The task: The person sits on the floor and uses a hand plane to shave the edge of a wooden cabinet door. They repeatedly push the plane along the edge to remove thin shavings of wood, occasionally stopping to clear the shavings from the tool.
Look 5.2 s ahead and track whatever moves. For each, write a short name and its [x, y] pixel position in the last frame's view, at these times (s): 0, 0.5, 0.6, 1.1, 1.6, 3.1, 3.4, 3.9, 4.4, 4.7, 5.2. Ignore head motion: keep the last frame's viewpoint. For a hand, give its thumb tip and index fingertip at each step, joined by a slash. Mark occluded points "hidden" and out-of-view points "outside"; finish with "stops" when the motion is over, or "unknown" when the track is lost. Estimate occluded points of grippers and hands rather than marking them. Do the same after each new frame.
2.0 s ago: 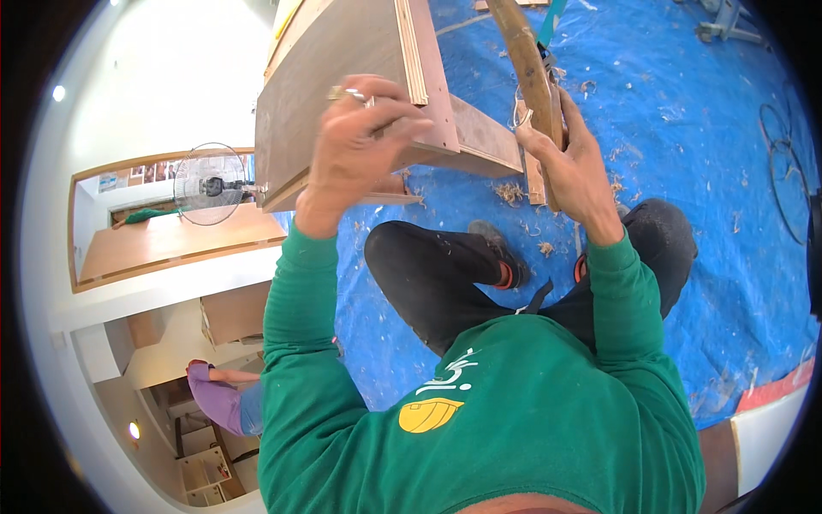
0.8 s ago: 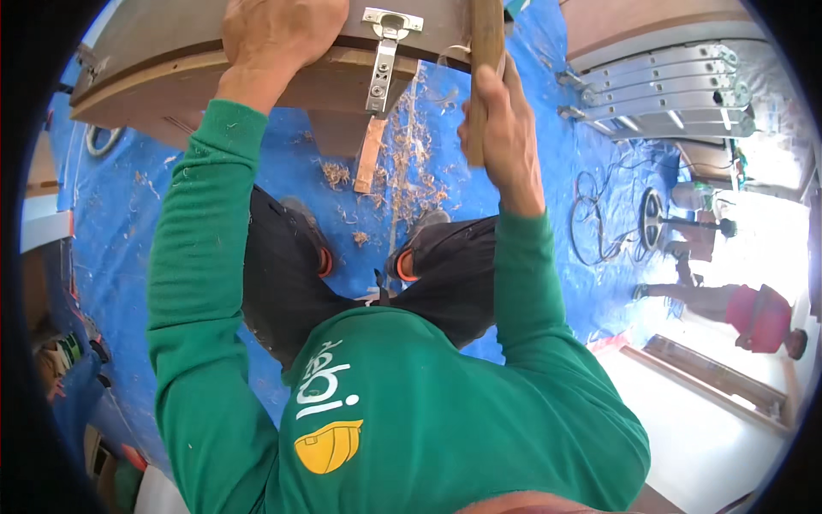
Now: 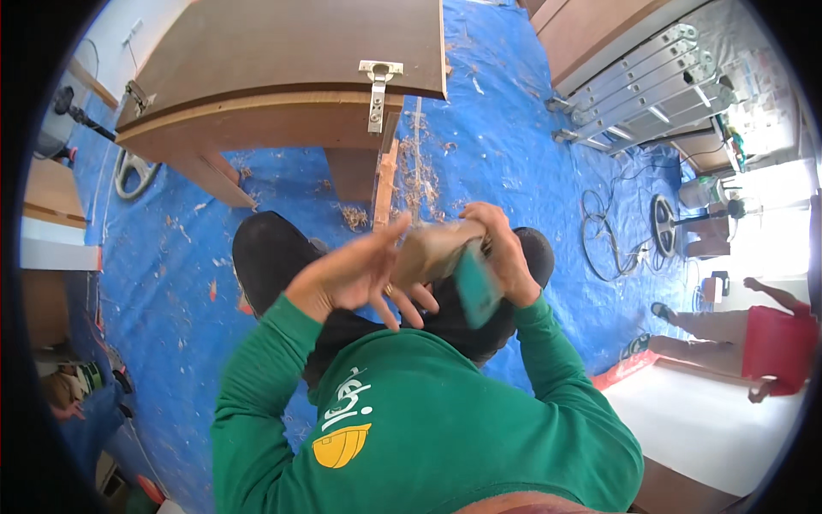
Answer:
wooden hand plane with teal blade: [443, 254] [529, 146] [551, 136] [535, 146] [480, 98] [460, 85] [459, 79] [459, 110] [457, 77] [453, 75] [439, 56]
left hand: [402, 206]/[432, 271] [539, 207]/[535, 184] [560, 209]/[550, 171] [501, 157]/[497, 106] [368, 43]/[337, 22] [370, 43]/[339, 22] [367, 42]/[337, 22] [365, 41]/[337, 22] [368, 39]/[339, 20] [357, 49]/[338, 20] [348, 48]/[325, 26]
right hand: [464, 253]/[467, 216] [538, 252]/[544, 184] [546, 276]/[553, 192] [527, 201]/[549, 149] [485, 122]/[491, 102] [471, 96]/[464, 86] [468, 91]/[462, 86] [469, 112]/[465, 96] [469, 76]/[459, 74] [492, 62]/[459, 63] [444, 63]/[452, 57]

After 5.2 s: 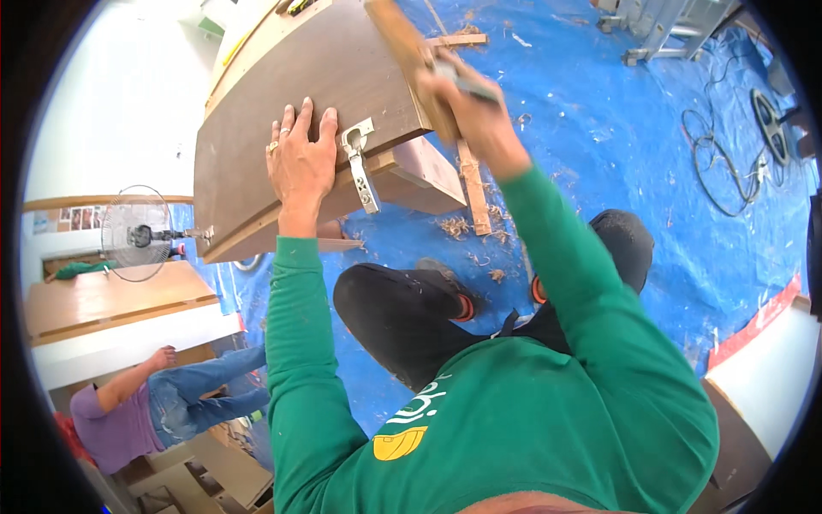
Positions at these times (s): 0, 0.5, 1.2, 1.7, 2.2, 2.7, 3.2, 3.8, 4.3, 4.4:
wooden hand plane with teal blade: [419, 67] [430, 109] [461, 40] [661, 88] [551, 66] outside [406, 8] outside [411, 21] outside
left hand: [332, 112]/[304, 100] [330, 117]/[304, 103] [352, 115]/[311, 81] [584, 168]/[559, 108] [371, 22]/[355, 15] [364, 25]/[349, 12] [362, 26]/[349, 12] [370, 19]/[354, 7] [359, 23]/[344, 11] [357, 24]/[343, 12]
right hand: [422, 76]/[438, 54] [437, 135]/[452, 93] [483, 47]/[471, 38] [692, 160]/[633, 106] [539, 68]/[542, 81] outside/[419, 4] [413, 45]/[439, 37] outside [417, 62]/[443, 45] [397, 16]/[416, 19]

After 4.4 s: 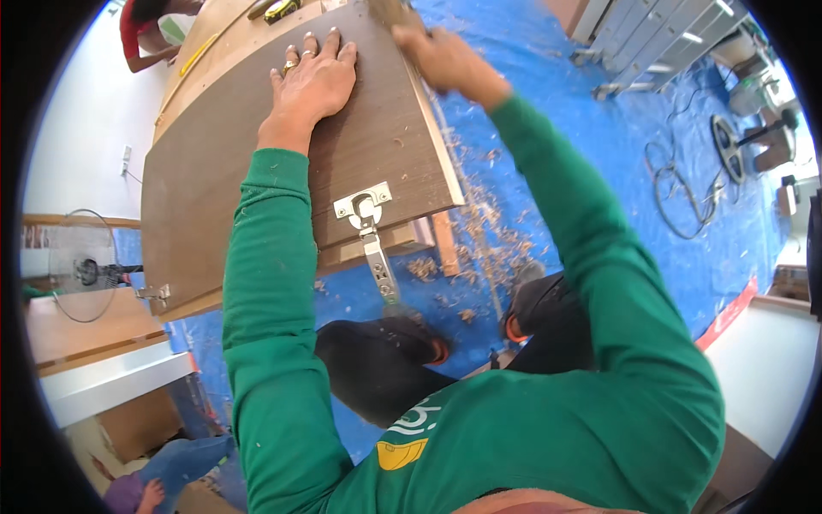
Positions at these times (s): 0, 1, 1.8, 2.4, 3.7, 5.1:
wooden hand plane with teal blade: [396, 18] hidden [528, 221] [512, 334] [459, 302] [476, 296]
left hand: [348, 46]/[329, 28] [347, 47]/[330, 28] [307, 37]/[278, 26] [482, 324]/[484, 286] [457, 302]/[465, 302] [483, 298]/[493, 295]
right hand: [398, 44]/[412, 48] [372, 5]/[385, 7] [557, 244]/[502, 245] [537, 327]/[501, 358] [642, 392]/[632, 379] [595, 386]/[601, 378]

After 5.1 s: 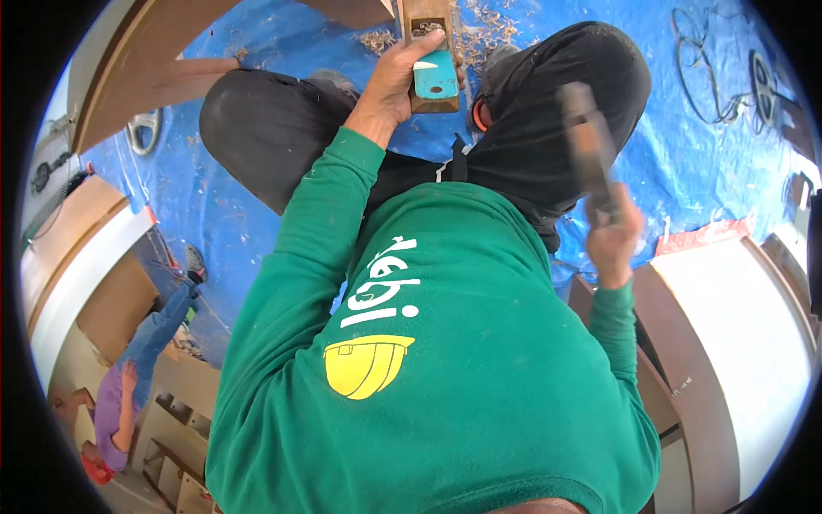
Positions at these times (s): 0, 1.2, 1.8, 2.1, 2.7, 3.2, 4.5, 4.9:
wooden hand plane with teal blade: [428, 32] [443, 47] [441, 53] [442, 69] [438, 78] [452, 91] [448, 71] [444, 68]
claw hammer with wooden handle: [592, 161] [490, 123] [614, 110] [609, 114] [583, 102] [500, 71] [563, 94] [683, 94]
left hand: [434, 28]/[454, 40] [402, 30]/[453, 50] [423, 53]/outside [431, 59]/[429, 4] [433, 71]/[431, 20] [441, 97]/[454, 42] [434, 77]/[432, 25] [435, 84]/[428, 42]
right hand: [586, 195]/[595, 187] [516, 161]/[542, 169] [624, 136]/[572, 149] [624, 138]/[572, 152] [551, 133]/[545, 119] [499, 125]/[491, 109] [547, 125]/[523, 97] [643, 114]/[634, 101]

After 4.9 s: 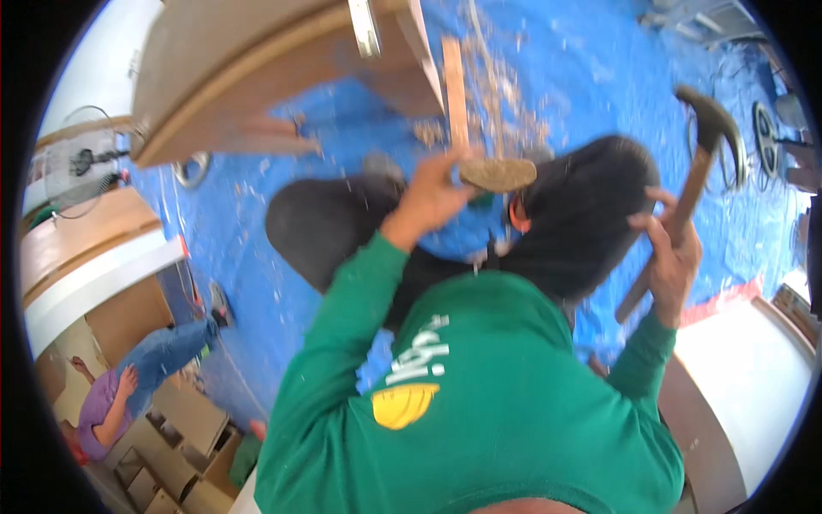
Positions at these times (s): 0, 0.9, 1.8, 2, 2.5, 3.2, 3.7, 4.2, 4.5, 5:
wooden hand plane with teal blade: [493, 176] [503, 132] [645, 13] outside outside outside outside outside outside outside
left hand: [485, 191]/[481, 150] [500, 155]/[495, 157] unknown
right hand: [653, 219]/[647, 208] [609, 199]/[613, 193] [625, 57]/[628, 75] outside/[568, 14] outside outside [492, 20]/outside outside outside outside

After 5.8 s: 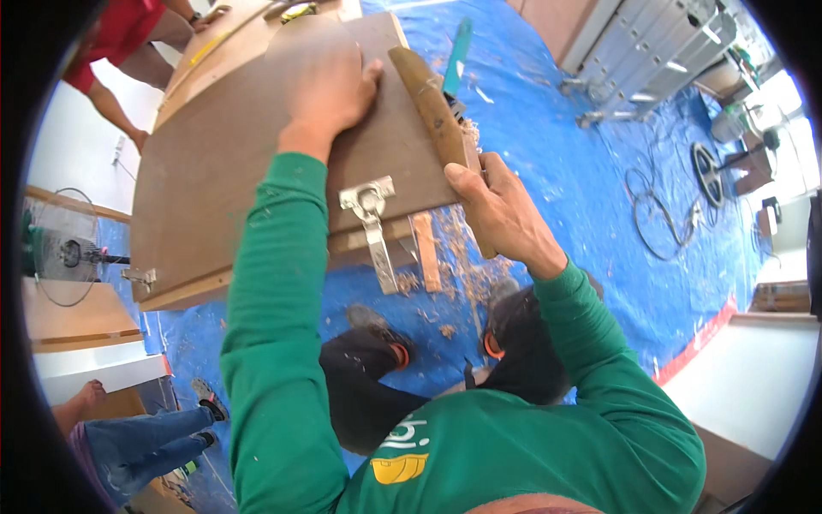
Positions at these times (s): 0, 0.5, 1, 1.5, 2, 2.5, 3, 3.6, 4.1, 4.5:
wooden hand plane with teal blade: [443, 128] [415, 54] [437, 101] [434, 123] [490, 162] [425, 107] [500, 232] [478, 388] [557, 260] [617, 241]
left hand: [373, 64]/[350, 42] [368, 65]/[345, 43] [373, 70]/[351, 52] [367, 70]/[346, 54] [341, 107]/[325, 85] [307, 137]/[291, 136] [305, 135]/[290, 134] [407, 351]/[467, 365] [596, 342]/[583, 274] [631, 341]/[622, 277]
right hand: [453, 163]/[471, 175] [397, 29]/[389, 31] [414, 114]/[424, 102] [421, 142]/[416, 124] [485, 195]/[490, 203] [409, 111]/[407, 87] [502, 292]/[507, 271] [523, 385]/[513, 352] [573, 378]/[586, 289] [612, 344]/[599, 258]

